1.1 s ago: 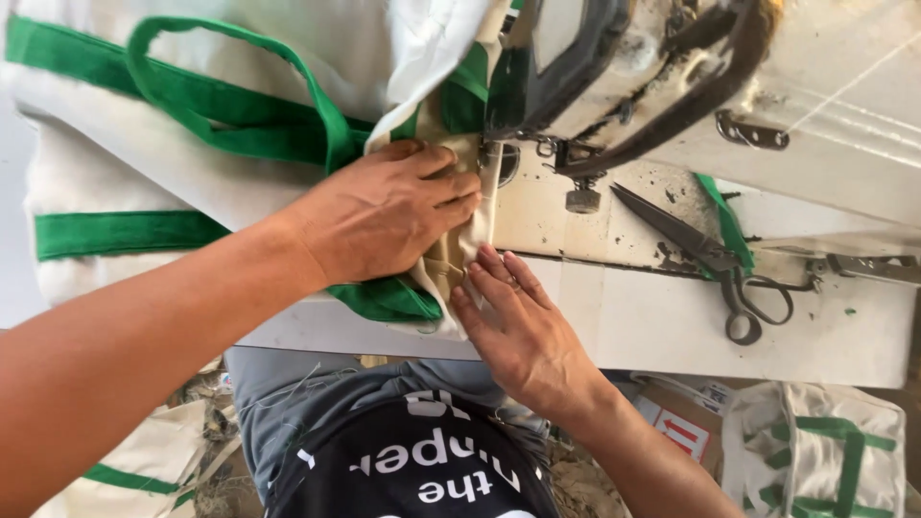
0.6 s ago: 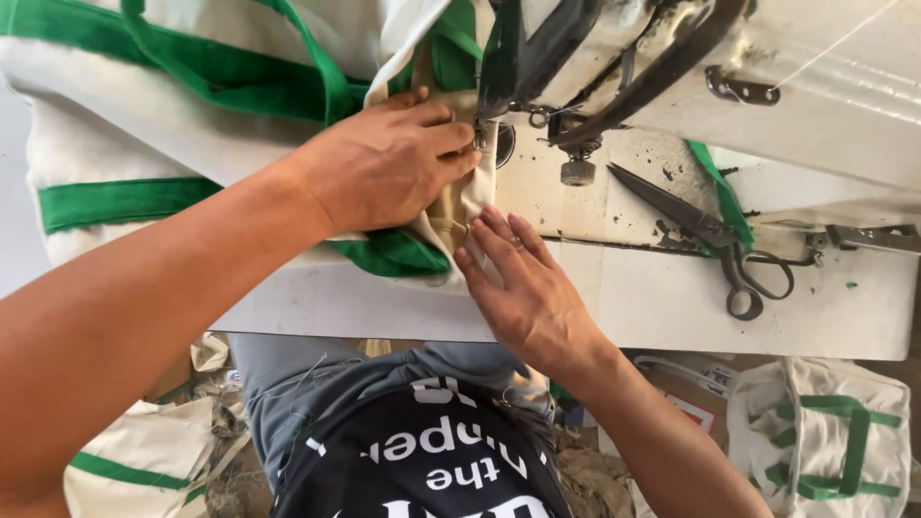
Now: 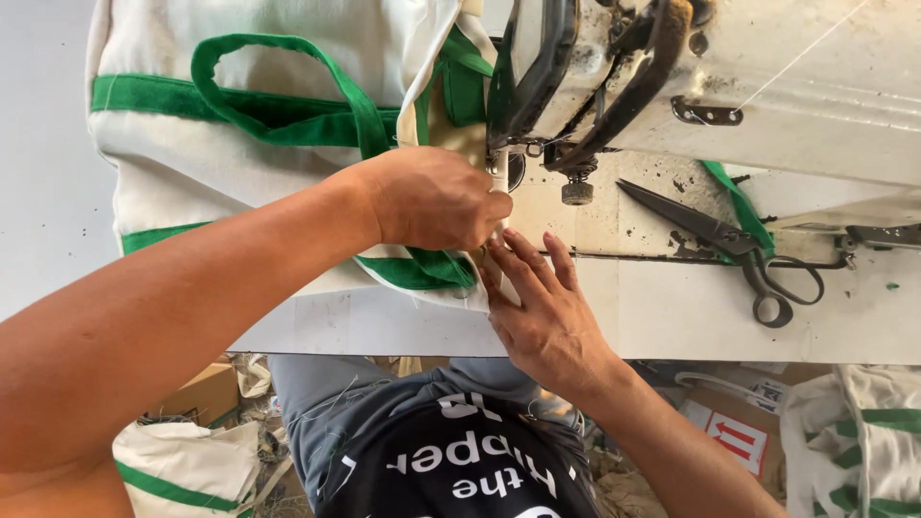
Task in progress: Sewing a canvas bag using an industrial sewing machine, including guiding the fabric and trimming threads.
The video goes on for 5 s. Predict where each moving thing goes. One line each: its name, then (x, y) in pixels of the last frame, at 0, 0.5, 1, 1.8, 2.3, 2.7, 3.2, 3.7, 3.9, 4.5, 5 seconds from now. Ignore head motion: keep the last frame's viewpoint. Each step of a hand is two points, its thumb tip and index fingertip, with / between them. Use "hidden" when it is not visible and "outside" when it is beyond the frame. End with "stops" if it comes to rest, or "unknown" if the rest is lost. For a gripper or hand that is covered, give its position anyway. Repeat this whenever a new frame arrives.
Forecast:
white canvas bag with green handles: (281, 151) (284, 155) (281, 161) (297, 166) (321, 154) (275, 155) (283, 149) (281, 159) (281, 161) (284, 154) (277, 133)
left hand: (476, 198)/(451, 225) (499, 210)/(473, 215) (501, 207)/(471, 218) (480, 228)/(473, 203) (470, 228)/(492, 187) (478, 208)/(474, 191) (498, 205)/(476, 215) (483, 222)/(467, 212) (480, 251)/(473, 209) (478, 233)/(485, 196) (479, 219)/(479, 188)
right hand: (492, 309)/(483, 283) (481, 300)/(472, 277) (482, 299)/(478, 277) (485, 295)/(479, 275) (499, 279)/(476, 265) (513, 265)/(479, 255) (489, 273)/(478, 260) (489, 276)/(482, 261) (484, 274)/(479, 258) (491, 255)/(494, 260) (489, 248)/(488, 239)

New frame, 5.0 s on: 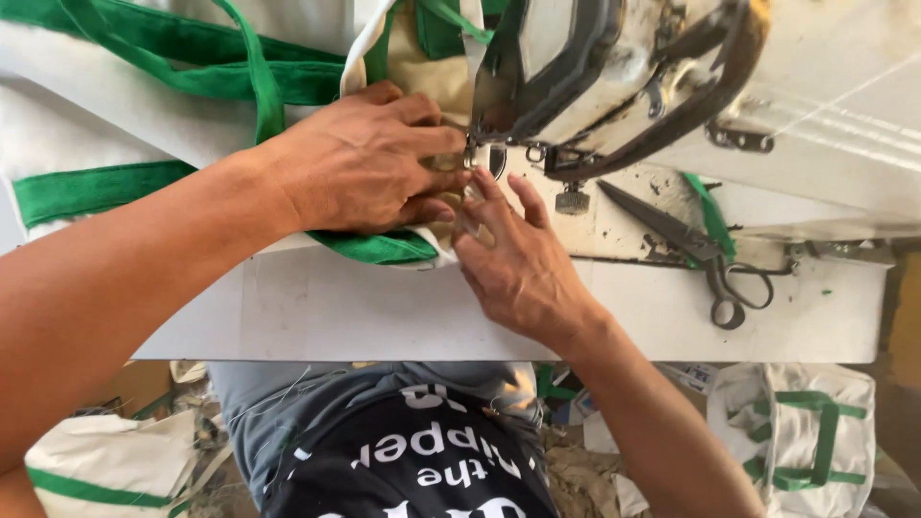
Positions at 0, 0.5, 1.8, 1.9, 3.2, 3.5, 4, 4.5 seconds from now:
white canvas bag with green handles: (216, 104) (208, 97) (231, 88) (225, 90) (207, 115) (206, 113) (218, 128) (232, 137)
left hand: (455, 219)/(455, 182) (453, 212)/(438, 182) (449, 193)/(447, 181) (451, 192)/(447, 180) (438, 175)/(467, 110) (441, 171)/(462, 102) (474, 182)/(464, 80) (477, 184)/(470, 95)
right hand: (463, 249)/(463, 239) (470, 238)/(458, 229) (464, 230)/(454, 216) (465, 228)/(457, 213) (469, 211)/(458, 205) (471, 201)/(461, 201) (475, 197)/(457, 190) (766, 289)/(827, 263)

